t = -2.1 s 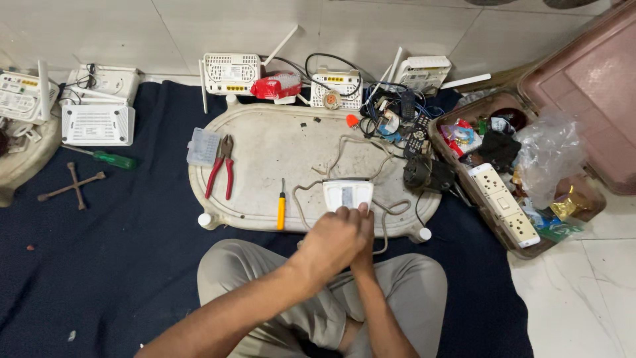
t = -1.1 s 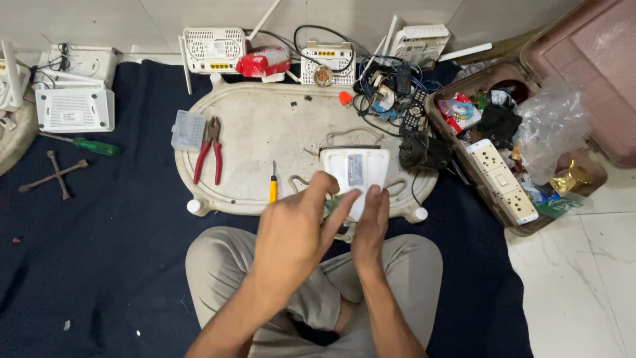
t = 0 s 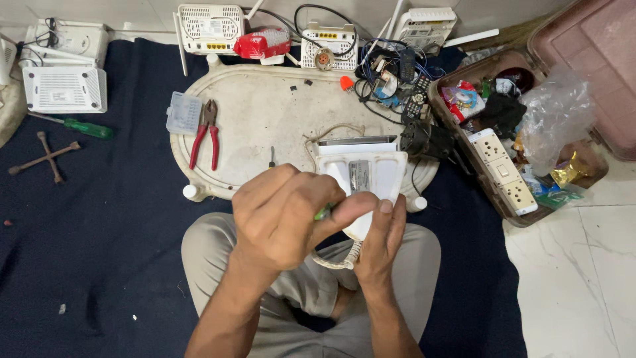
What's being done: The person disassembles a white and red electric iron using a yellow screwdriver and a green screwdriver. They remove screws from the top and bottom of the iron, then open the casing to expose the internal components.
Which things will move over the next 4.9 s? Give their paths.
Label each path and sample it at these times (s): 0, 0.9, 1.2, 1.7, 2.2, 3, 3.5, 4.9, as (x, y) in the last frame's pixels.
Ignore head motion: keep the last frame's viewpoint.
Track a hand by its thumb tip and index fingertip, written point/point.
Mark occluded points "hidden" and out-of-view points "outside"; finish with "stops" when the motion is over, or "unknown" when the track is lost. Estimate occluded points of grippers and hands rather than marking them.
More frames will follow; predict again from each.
white and red electric iron: (361, 179) (341, 162) (335, 162) (335, 159) (338, 161) (336, 157) stops
light green screwdriver: (323, 212) (346, 182) (352, 176) (356, 164) (358, 168) (363, 164) (342, 165) hidden
left hand: (373, 197)/(327, 192) (386, 189)/(387, 148) (374, 180)/(363, 160) (365, 170)/(363, 151) (372, 172)/(356, 159) (363, 177)/(371, 152) (358, 170)/(348, 152) (359, 173)/(366, 151)
right hand: (367, 216)/(386, 192) (348, 190)/(351, 181) (347, 183)/(342, 175) (352, 174)/(342, 165) (348, 170)/(340, 167) (343, 175)/(340, 173) (355, 169)/(345, 168) (344, 173)/(346, 156)

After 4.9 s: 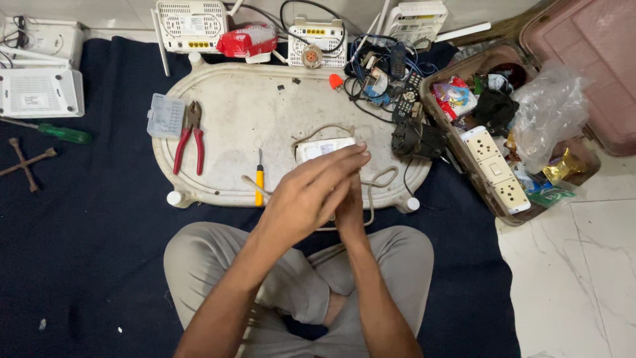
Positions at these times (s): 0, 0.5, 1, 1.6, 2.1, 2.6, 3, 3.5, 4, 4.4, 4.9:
left hand: (351, 183)/(357, 160) (350, 183)/(350, 167) (355, 183)/(358, 163) (361, 182)/(358, 163) (361, 192)/(365, 174) (357, 190)/(359, 166) (355, 188)/(366, 160) (354, 177)/(359, 153) (356, 175)/(359, 148) (356, 173)/(356, 150) (354, 181)/(365, 154)
right hand: (336, 176)/(338, 158) (346, 171)/(339, 161) (339, 173)/(342, 159) (343, 176)/(339, 166) (332, 179)/(336, 168) (340, 177)/(342, 168) (339, 172)/(333, 175) (340, 177)/(335, 170) (345, 176)/(340, 169) (344, 174)/(343, 168) (338, 177)/(338, 165)

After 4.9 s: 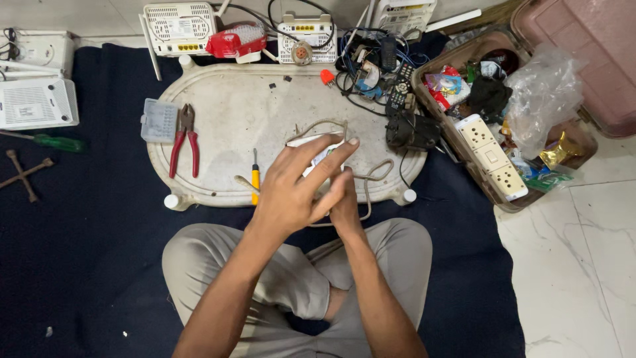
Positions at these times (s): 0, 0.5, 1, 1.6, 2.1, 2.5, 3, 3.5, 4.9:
light green screwdriver: hidden hidden hidden hidden hidden (327, 160) (328, 160) (328, 160) (278, 158)
left hand: (340, 176)/(348, 148) (337, 175)/(348, 147) (336, 169)/(345, 141) (335, 175)/(346, 143) (339, 170)/(349, 135) (336, 167)/(341, 135) (332, 171)/(339, 137) (332, 168)/(337, 134) (289, 157)/(296, 155)
right hand: (330, 174)/(330, 162) (333, 170)/(332, 160) (335, 168)/(330, 160) (330, 170)/(332, 158) (335, 171)/(333, 166) (337, 169)/(332, 165) (336, 168)/(331, 166) (335, 171)/(332, 166) (334, 161)/(328, 163)

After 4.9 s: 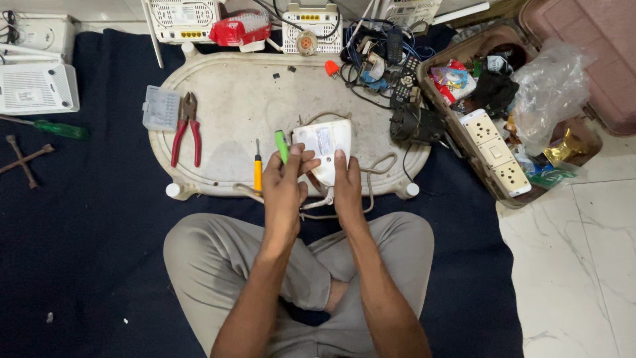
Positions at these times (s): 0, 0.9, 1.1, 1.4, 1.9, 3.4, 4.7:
white and red electric iron: (323, 151) (342, 123) (340, 113) (325, 108) (330, 115) (321, 153) (338, 166)
light green screwdriver: (284, 152) (269, 151) (273, 158) (276, 161) (284, 166) (243, 155) (286, 123)
left hand: (297, 151)/(303, 150) (274, 144)/(290, 146) (278, 148)/(293, 148) (289, 153)/(301, 149) (293, 166)/(304, 157) (254, 157)/(259, 162) (299, 131)/(293, 116)
right hand: (340, 155)/(333, 158) (297, 164)/(317, 145) (294, 169)/(305, 146) (301, 168)/(300, 151) (308, 179)/(307, 162) (328, 173)/(342, 164) (334, 185)/(360, 166)

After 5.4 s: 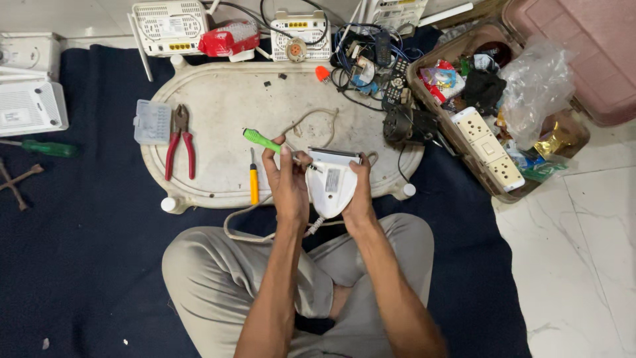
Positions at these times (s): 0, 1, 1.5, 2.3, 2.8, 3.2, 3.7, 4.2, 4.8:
white and red electric iron: (332, 182) (331, 149) (331, 153) (327, 140) (330, 142) (328, 141) (324, 138) (324, 138) (320, 142)
light green screwdriver: (272, 146) (291, 173) (304, 173) (301, 203) (304, 202) (305, 201) (298, 201) (304, 199) (304, 202)
left hand: (283, 150)/(282, 137) (304, 174)/(299, 169) (315, 174)/(310, 167) (314, 200)/(307, 189) (317, 197)/(309, 187) (316, 197)/(310, 186) (312, 196)/(303, 187) (315, 197)/(307, 186) (317, 194)/(303, 192)
right hand: (354, 163)/(352, 151) (328, 190)/(344, 159) (343, 166)/(332, 168) (333, 170)/(329, 154) (335, 169)/(328, 155) (332, 169)/(327, 153) (328, 169)/(326, 152) (327, 170)/(327, 153) (325, 173)/(324, 159)

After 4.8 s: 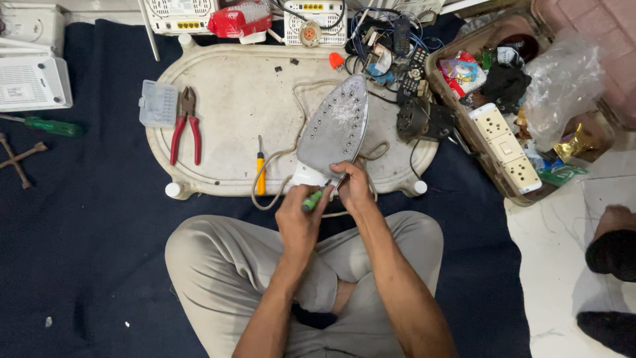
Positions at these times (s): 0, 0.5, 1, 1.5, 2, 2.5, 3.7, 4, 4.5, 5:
light green screwdriver: (315, 198) (311, 190) (325, 194) (326, 190) (327, 195) hidden hidden hidden hidden hidden
left hand: (329, 190)/(314, 188) (319, 192)/(309, 181) (333, 194)/(318, 195) (322, 205)/(320, 200) (326, 208)/(321, 207) (323, 204)/(321, 196) (323, 205)/(317, 200) (320, 209)/(315, 207) (325, 192)/(314, 200) (335, 201)/(332, 198)
right hand: (337, 167)/(336, 151) (339, 163)/(337, 147) (339, 164)/(336, 146) (343, 161)/(334, 150) (336, 169)/(332, 148) (332, 166)/(332, 145) (322, 164)/(324, 143) (324, 163)/(324, 144) (326, 162)/(327, 144) (329, 159)/(325, 147)

